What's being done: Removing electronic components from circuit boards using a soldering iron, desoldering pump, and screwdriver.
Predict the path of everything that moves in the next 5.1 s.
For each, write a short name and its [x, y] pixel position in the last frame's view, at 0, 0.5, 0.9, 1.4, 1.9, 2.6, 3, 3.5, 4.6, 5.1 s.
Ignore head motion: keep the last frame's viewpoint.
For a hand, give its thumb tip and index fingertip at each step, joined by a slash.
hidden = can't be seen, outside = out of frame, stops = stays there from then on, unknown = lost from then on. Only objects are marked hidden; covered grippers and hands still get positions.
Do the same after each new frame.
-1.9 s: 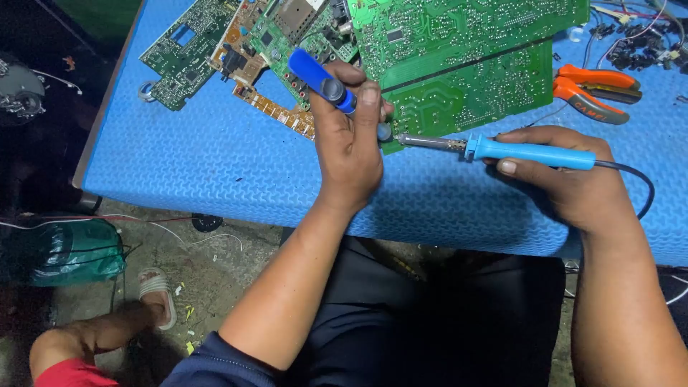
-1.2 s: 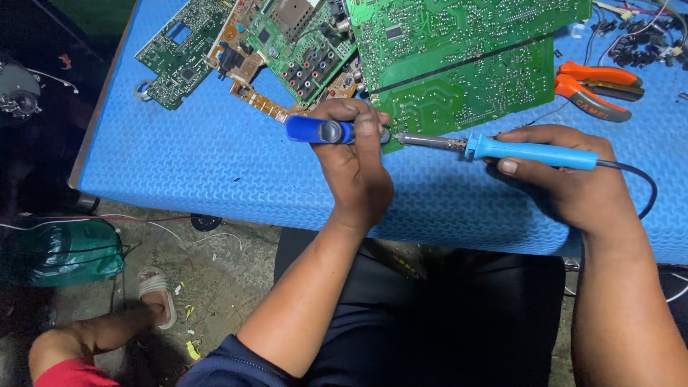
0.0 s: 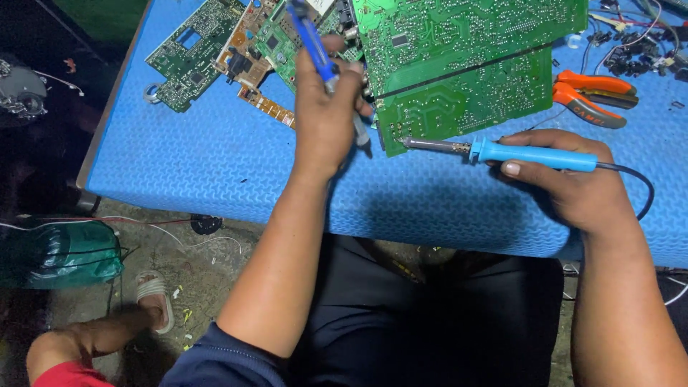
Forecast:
blue and silver desoldering pump: [330, 75] [289, 92] [297, 99] [330, 88] [341, 91] [347, 95] [366, 125] [335, 64] [333, 132] [331, 145]
light blue soldering iron: [503, 153] [505, 153] [503, 152] [503, 152] [503, 152] [502, 151] [501, 154] [582, 117] outside outside
large green and brown circuit board: [466, 56] [466, 56] [466, 56] [466, 56] [466, 56] [466, 56] [466, 56] [466, 47] [428, 86] [424, 96]
left hand: [356, 66]/[341, 44] [199, 33]/[287, 100] [269, 66]/[288, 63] [345, 72]/[339, 52] [363, 78]/[356, 62] [369, 83]/[363, 64] [393, 118]/[392, 112] [371, 79]/[347, 55] [356, 144]/[347, 121] [344, 155]/[343, 131]
right hand: [506, 170]/[509, 143] [506, 171]/[508, 144] [506, 171]/[507, 142] [505, 171]/[508, 140] [506, 170]/[507, 140] [505, 170]/[504, 142] [503, 172]/[503, 143] [607, 135]/[598, 113] outside outside

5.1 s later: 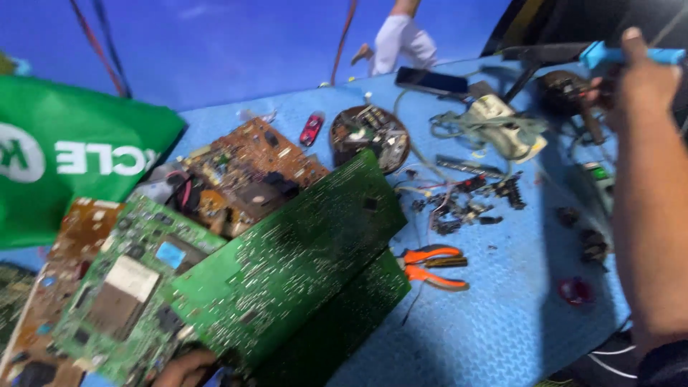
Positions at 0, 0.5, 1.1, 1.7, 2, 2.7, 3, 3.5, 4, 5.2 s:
blue and silver desoldering pump: [213, 379] outside outside outside outside outside outside outside outside hidden
large green and brown circuit board: [301, 279] [308, 278] [300, 321] [340, 307] [311, 302] [314, 297] [318, 310] [312, 312] [316, 330] [336, 252]
dark-handled screwdriver: [434, 263] [434, 263] [434, 263] [434, 263] hidden hidden hidden [441, 244] [458, 246] [448, 213]
left hand: [233, 386]/[224, 348] [237, 385]/[221, 357] outside/[243, 355] outside/[335, 363] outside/[271, 340] outside/[287, 362] outside/[281, 379] outside outside outside/[183, 362]
right hand: [632, 28]/[623, 58] [429, 294]/[428, 292] outside/[322, 379] [402, 386]/[383, 366] [417, 329]/[413, 288] [430, 334]/[433, 287] [442, 316]/[442, 266] [456, 258]/[445, 241] [482, 262]/[486, 241] [409, 211]/[418, 204]

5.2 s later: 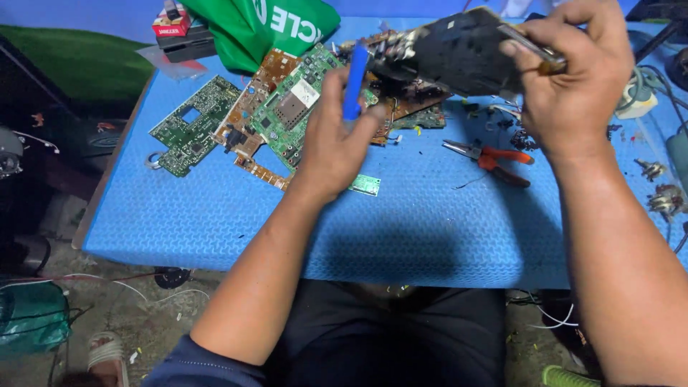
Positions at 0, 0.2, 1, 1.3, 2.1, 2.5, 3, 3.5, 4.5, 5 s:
blue and silver desoldering pump: [353, 99] [317, 102] [249, 134] [257, 163] stops
large green and brown circuit board: [457, 56] [483, 47] [392, 131] [382, 141] [356, 141] [337, 134] [341, 132] [344, 131] [381, 117] [463, 90]
dark-handled screwdriver: [535, 49] [600, 61] [504, 147] [478, 170] [451, 195] [454, 216] [442, 207] [443, 208] [518, 162] [550, 217]
small black connector block: hidden hidden [498, 108] [473, 122] [430, 169] [431, 172] [431, 174] [432, 173] [490, 123] [520, 179]
left hand: [381, 111]/[363, 86] [322, 115]/[317, 105] [257, 136]/[247, 113] [350, 128]/[319, 77] [379, 97]/[384, 58] [402, 112]/[450, 83] [427, 165]/[431, 165] [432, 156]/[433, 162] [478, 109]/[499, 97] [504, 150]/[535, 139]
right hand: [511, 34]/[519, 28] [566, 30]/[574, 21] [469, 149]/[471, 166] [449, 156]/[450, 173] [434, 196]/[434, 214] [461, 227]/[454, 214] [446, 218]/[441, 205] [449, 221]/[441, 203] [483, 149]/[478, 155] [528, 190]/[531, 177]

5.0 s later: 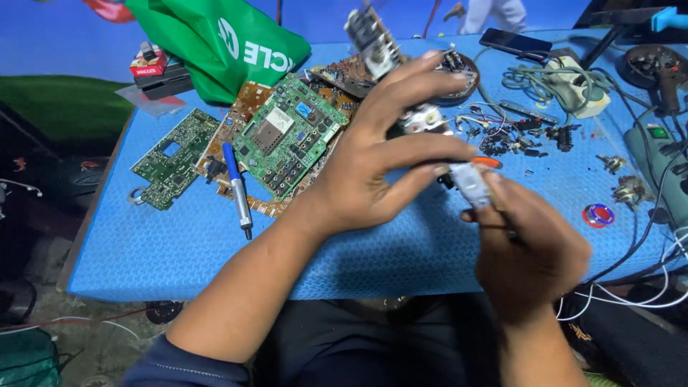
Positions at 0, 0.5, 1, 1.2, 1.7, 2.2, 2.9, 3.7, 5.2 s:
large green and brown circuit board: [409, 108] [383, 167] [378, 164] [380, 164] [385, 152] [380, 152] [375, 163] [398, 141] [392, 179]
dark-handled screwdriver: [503, 215] [471, 231] [448, 243] [441, 247] [440, 241] [418, 230] [405, 242] [428, 217] hidden
small black connector block: [468, 183] hidden hidden hidden [383, 204] [386, 207] [377, 228] [366, 189] hidden
left hand: [445, 159]/[470, 147] [352, 232]/[334, 225] [363, 236]/[366, 217] [363, 235]/[368, 222] [374, 205]/[379, 193] [380, 209]/[384, 198] [370, 226]/[377, 214] [354, 190]/[365, 186] [381, 250]/[376, 236]
right hand: [482, 192]/[481, 180] [386, 238]/[393, 235] [396, 250]/[404, 241] [439, 267]/[437, 244] [451, 260]/[443, 235] [434, 251]/[418, 227] [437, 270]/[405, 238] [443, 239]/[425, 205] [405, 260]/[417, 276]

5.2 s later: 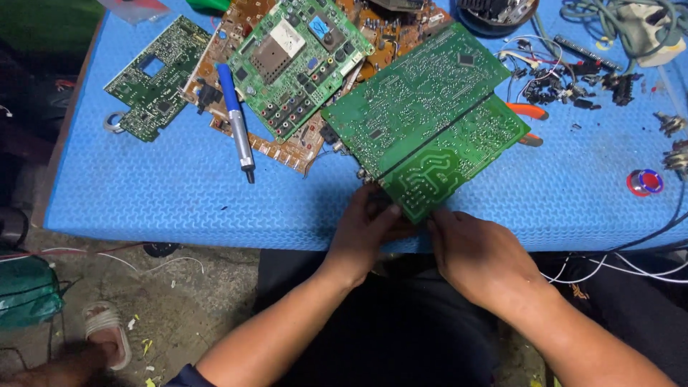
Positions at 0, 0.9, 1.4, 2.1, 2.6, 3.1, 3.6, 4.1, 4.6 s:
large green and brown circuit board: [425, 120] [420, 121] [419, 120] [423, 116] [418, 127] [420, 122] [426, 97] [425, 113] [407, 121]
dark-handled screwdriver: hidden hidden hidden [512, 214] [469, 211] [490, 185] [548, 169] [613, 137] [649, 90]
small black connector block: hidden hidden hidden [384, 219] [361, 229] [356, 189] [469, 167] [545, 123] [614, 93]
left hand: [401, 205]/[393, 187] [402, 216]/[385, 195] [405, 216]/[384, 192] [400, 231]/[393, 206] [369, 236]/[376, 211] [351, 196]/[355, 174] [458, 183]/[462, 153] [409, 191]/[412, 160] [360, 185]/[365, 175]
right hand: [429, 218]/[437, 235] [435, 212]/[440, 237] [438, 225]/[442, 241] [488, 233]/[489, 209] [445, 218]/[445, 191] [457, 194]/[458, 178] [469, 189]/[484, 157] [545, 137]/[557, 122] [629, 91]/[636, 85]

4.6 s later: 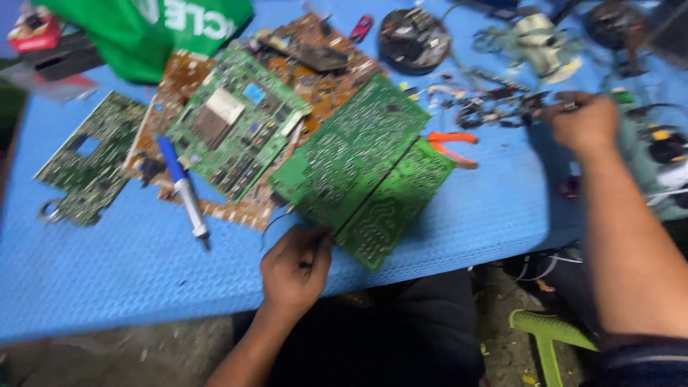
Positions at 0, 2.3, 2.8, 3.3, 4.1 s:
large green and brown circuit board: [360, 170] [366, 160] [367, 154] [362, 163] [369, 167]
dark-handled screwdriver: [568, 108] [485, 174] stops
left hand: [324, 240]/[329, 228] [326, 240]/[314, 222] [327, 233]/[314, 215] [321, 238]/[309, 214] [338, 217]/[323, 203]

